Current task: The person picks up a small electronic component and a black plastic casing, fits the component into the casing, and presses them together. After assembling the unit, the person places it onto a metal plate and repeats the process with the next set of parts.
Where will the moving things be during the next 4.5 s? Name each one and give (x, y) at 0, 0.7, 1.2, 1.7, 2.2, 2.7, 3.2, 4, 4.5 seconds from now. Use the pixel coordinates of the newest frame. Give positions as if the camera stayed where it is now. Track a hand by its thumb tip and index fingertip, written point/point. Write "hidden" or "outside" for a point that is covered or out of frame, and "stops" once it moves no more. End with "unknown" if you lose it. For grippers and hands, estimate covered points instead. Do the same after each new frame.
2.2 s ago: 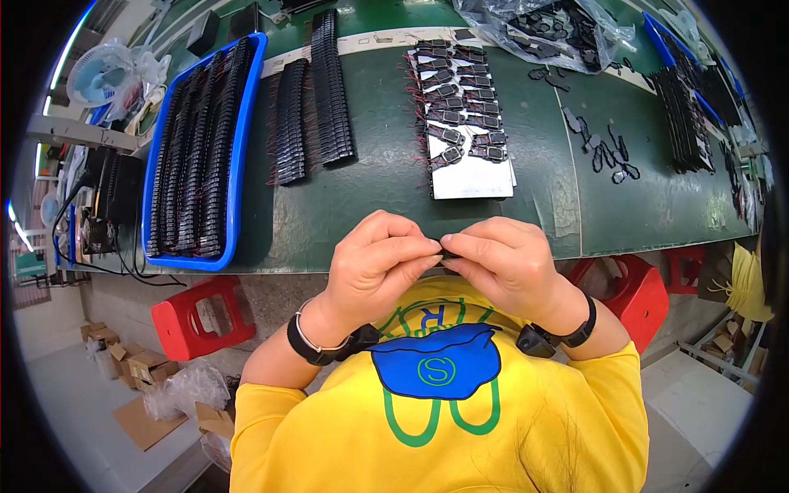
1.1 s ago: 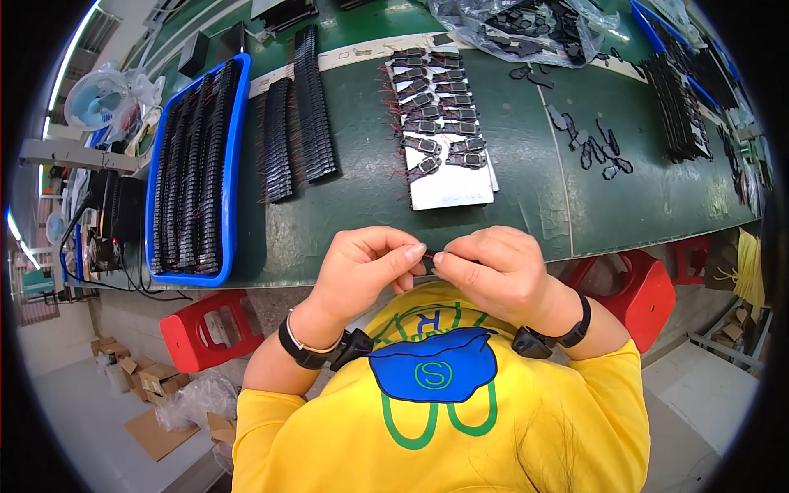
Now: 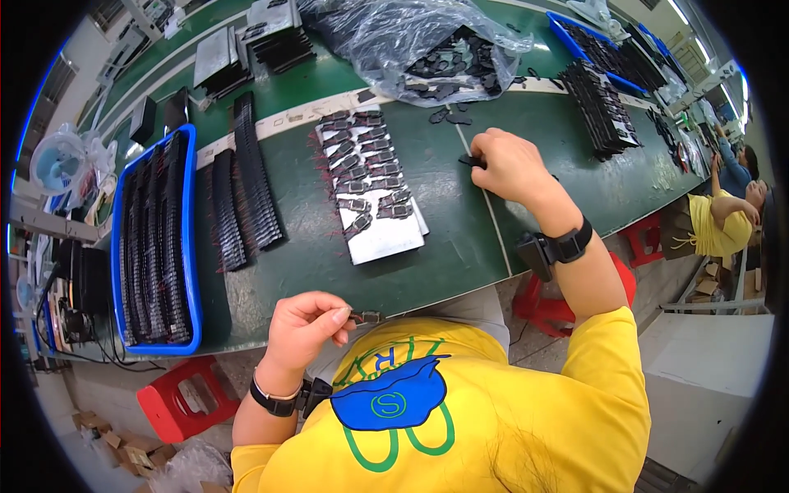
small black component with red wires: (369, 318) (385, 300) (382, 307) (383, 307) (378, 308) (377, 315) (377, 318) (380, 323) (374, 323)
black plastic casing: (472, 160) (409, 299) (386, 308) (386, 308) (378, 309) (380, 313) (379, 317) (381, 323) (374, 324)
left hand: (340, 309)/(347, 310) (358, 295)/(367, 298) (364, 296)/(374, 299) (364, 296)/(376, 299) (377, 316)/(376, 309) (367, 325)/(360, 315) (370, 328)/(360, 316) (367, 332)/(368, 316) (363, 330)/(361, 320)
right hand: (480, 168)/(480, 153) (422, 302)/(410, 289) (406, 312)/(397, 298) (406, 310)/(395, 296) (402, 315)/(393, 304) (393, 324)/(385, 301) (391, 325)/(390, 308) (389, 328)/(390, 317) (383, 332)/(383, 316)

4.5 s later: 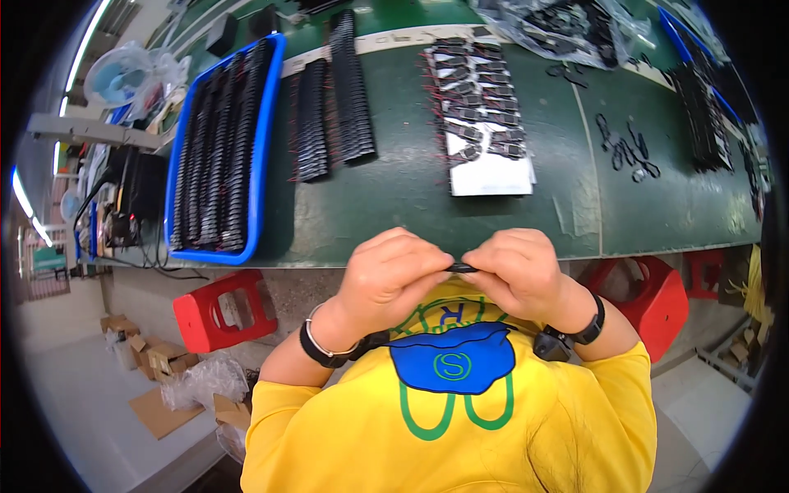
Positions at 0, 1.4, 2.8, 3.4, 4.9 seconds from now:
small black component with red wires: (465, 155) (466, 158) (463, 236) (461, 248) (447, 257)
left hand: (443, 273)/(447, 260) (355, 218)/(352, 205) (449, 250)/(454, 239) (436, 247)/(446, 233) (420, 243)/(426, 239)
right hand: (465, 280)/(471, 262) (482, 165)/(475, 145) (471, 253)/(472, 230) (475, 267)/(477, 253) (627, 143)/(626, 123)

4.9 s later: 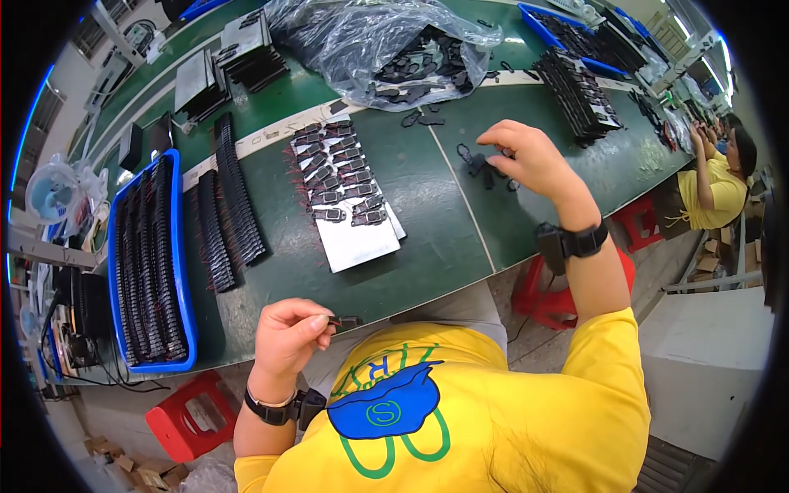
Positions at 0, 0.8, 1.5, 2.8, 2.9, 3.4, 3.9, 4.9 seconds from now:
small black component with red wires: (346, 323) (351, 324) hidden (361, 307) (361, 307) (361, 309) (360, 310) (360, 321)
black plastic casing: hidden hidden (459, 202) (364, 310) (364, 310) (363, 311) (360, 311) (361, 321)
right hand: (491, 157)/(484, 140) (483, 169)/(482, 163) (472, 208)/(466, 199) (383, 316)/(373, 300) (384, 316)/(373, 299) (383, 315)/(372, 300) (386, 316)/(373, 303) (378, 328)/(369, 311)

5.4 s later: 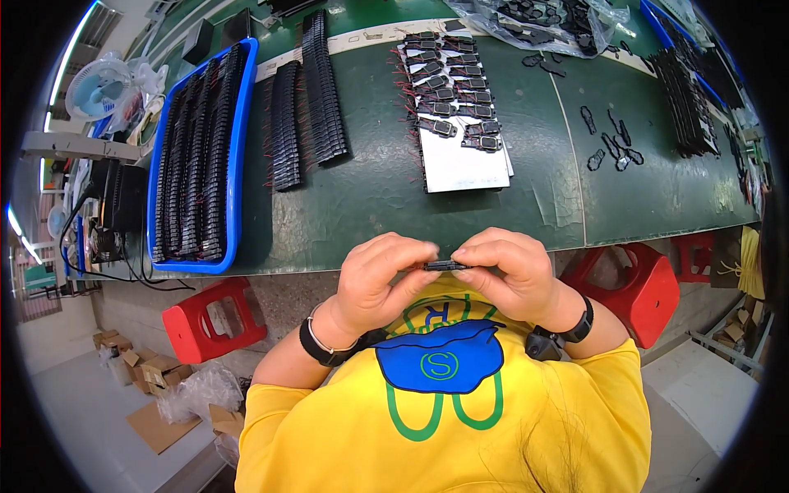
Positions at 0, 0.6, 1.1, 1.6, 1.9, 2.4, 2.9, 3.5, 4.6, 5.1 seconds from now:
small black component with red wires: (441, 265) (444, 272) (443, 265) (437, 264) (440, 265) (301, 195) (293, 192) hidden hidden hidden
black plastic casing: (446, 265) (447, 273) (448, 264) (442, 264) (444, 265) (304, 194) (296, 192) hidden hidden hidden
small black component with red wires: (482, 143) (482, 143) (482, 143) (482, 143) (482, 143) (482, 143) (481, 143) (463, 209) (442, 251) (447, 247)
left hand: (439, 275)/(433, 256) (435, 281)/(434, 268) (430, 272)/(430, 261) (428, 273)/(427, 249) (421, 273)/(424, 255) (298, 204)/(294, 199) (287, 203)/(283, 196) (421, 219)/(431, 209) (420, 246)/(431, 233) (437, 234)/(443, 237)
right hand: (458, 275)/(458, 258) (455, 281)/(454, 266) (449, 280)/(454, 256) (445, 279)/(450, 259) (442, 278)/(449, 263) (471, 250)/(483, 238) (503, 153)/(509, 132) (475, 221)/(485, 200) (460, 264)/(456, 252) (465, 257)/(462, 252)

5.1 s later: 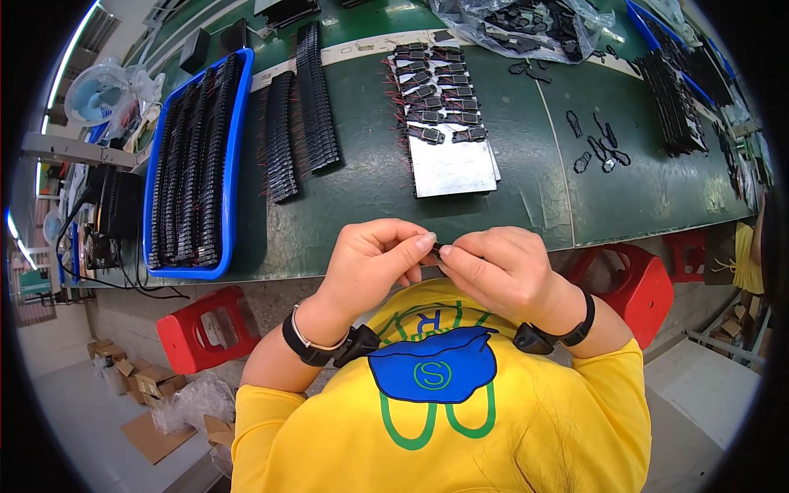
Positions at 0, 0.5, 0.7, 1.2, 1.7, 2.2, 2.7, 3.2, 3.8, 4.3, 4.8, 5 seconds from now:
small black component with red wires: (438, 250) (435, 266) (428, 264) (430, 264) (433, 268) (429, 263) (449, 243) (445, 247) (446, 247) (449, 256) (443, 261) (442, 265)
black plastic casing: (573, 123) (573, 123) (573, 123) (561, 110) (550, 185) (535, 174) (479, 259) (453, 249) (453, 249) (455, 256) (447, 261) (446, 266)
left hand: (428, 238)/(434, 241) (408, 246)/(416, 249) (401, 247)/(410, 246) (402, 249)/(409, 247) (403, 252)/(410, 253) (405, 249)/(413, 248) (418, 231)/(427, 230) (426, 233)/(440, 236) (426, 237)/(440, 239) (431, 263)/(433, 248) (430, 269)/(428, 253) (435, 272)/(430, 255)
right hand: (457, 260)/(453, 254) (478, 251)/(485, 230) (577, 136)/(582, 117) (565, 119)/(564, 102) (552, 190)/(558, 171) (547, 186)/(547, 166) (490, 264)/(489, 238) (469, 261)/(467, 238) (469, 261)/(467, 238) (465, 267)/(465, 238) (455, 270)/(457, 248) (455, 274)/(459, 254)

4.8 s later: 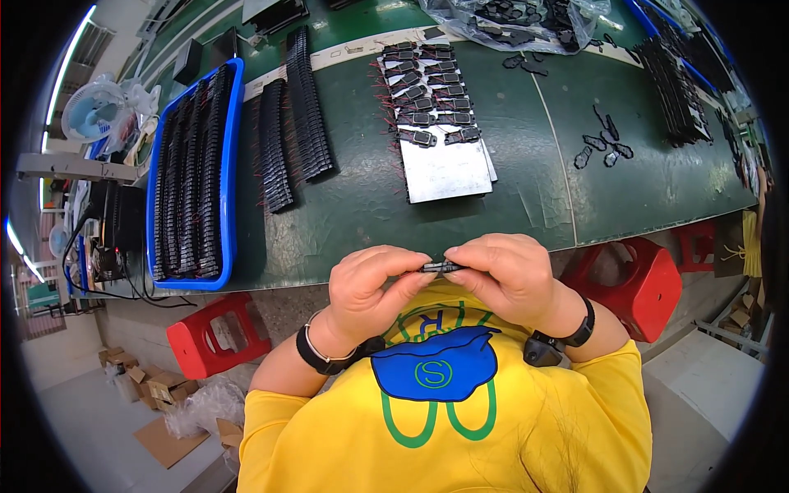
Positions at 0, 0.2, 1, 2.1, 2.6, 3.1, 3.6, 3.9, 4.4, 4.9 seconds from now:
small black component with red wires: (438, 266) (437, 271) (429, 276) (419, 279) (429, 273) (426, 270) (411, 277) (377, 271) (291, 212) hidden
black plastic casing: (443, 266) (441, 271) (434, 276) (423, 279) (433, 273) (431, 269) (413, 277) (382, 272) (294, 211) hidden
left hand: (426, 274)/(422, 259) (431, 278)/(424, 262) (419, 284)/(414, 271) (398, 292)/(394, 280) (416, 284)/(418, 265) (410, 283)/(411, 270) (402, 285)/(402, 274) (367, 279)/(365, 271) (284, 222)/(281, 216) (303, 232)/(297, 223)
right hand: (450, 275)/(451, 253) (451, 279)/(453, 260) (441, 288)/(441, 265) (439, 286)/(436, 274) (439, 281)/(439, 269) (432, 280)/(431, 266) (420, 286)/(421, 274) (415, 295)/(414, 272) (475, 250)/(480, 240) (439, 150)/(442, 135)

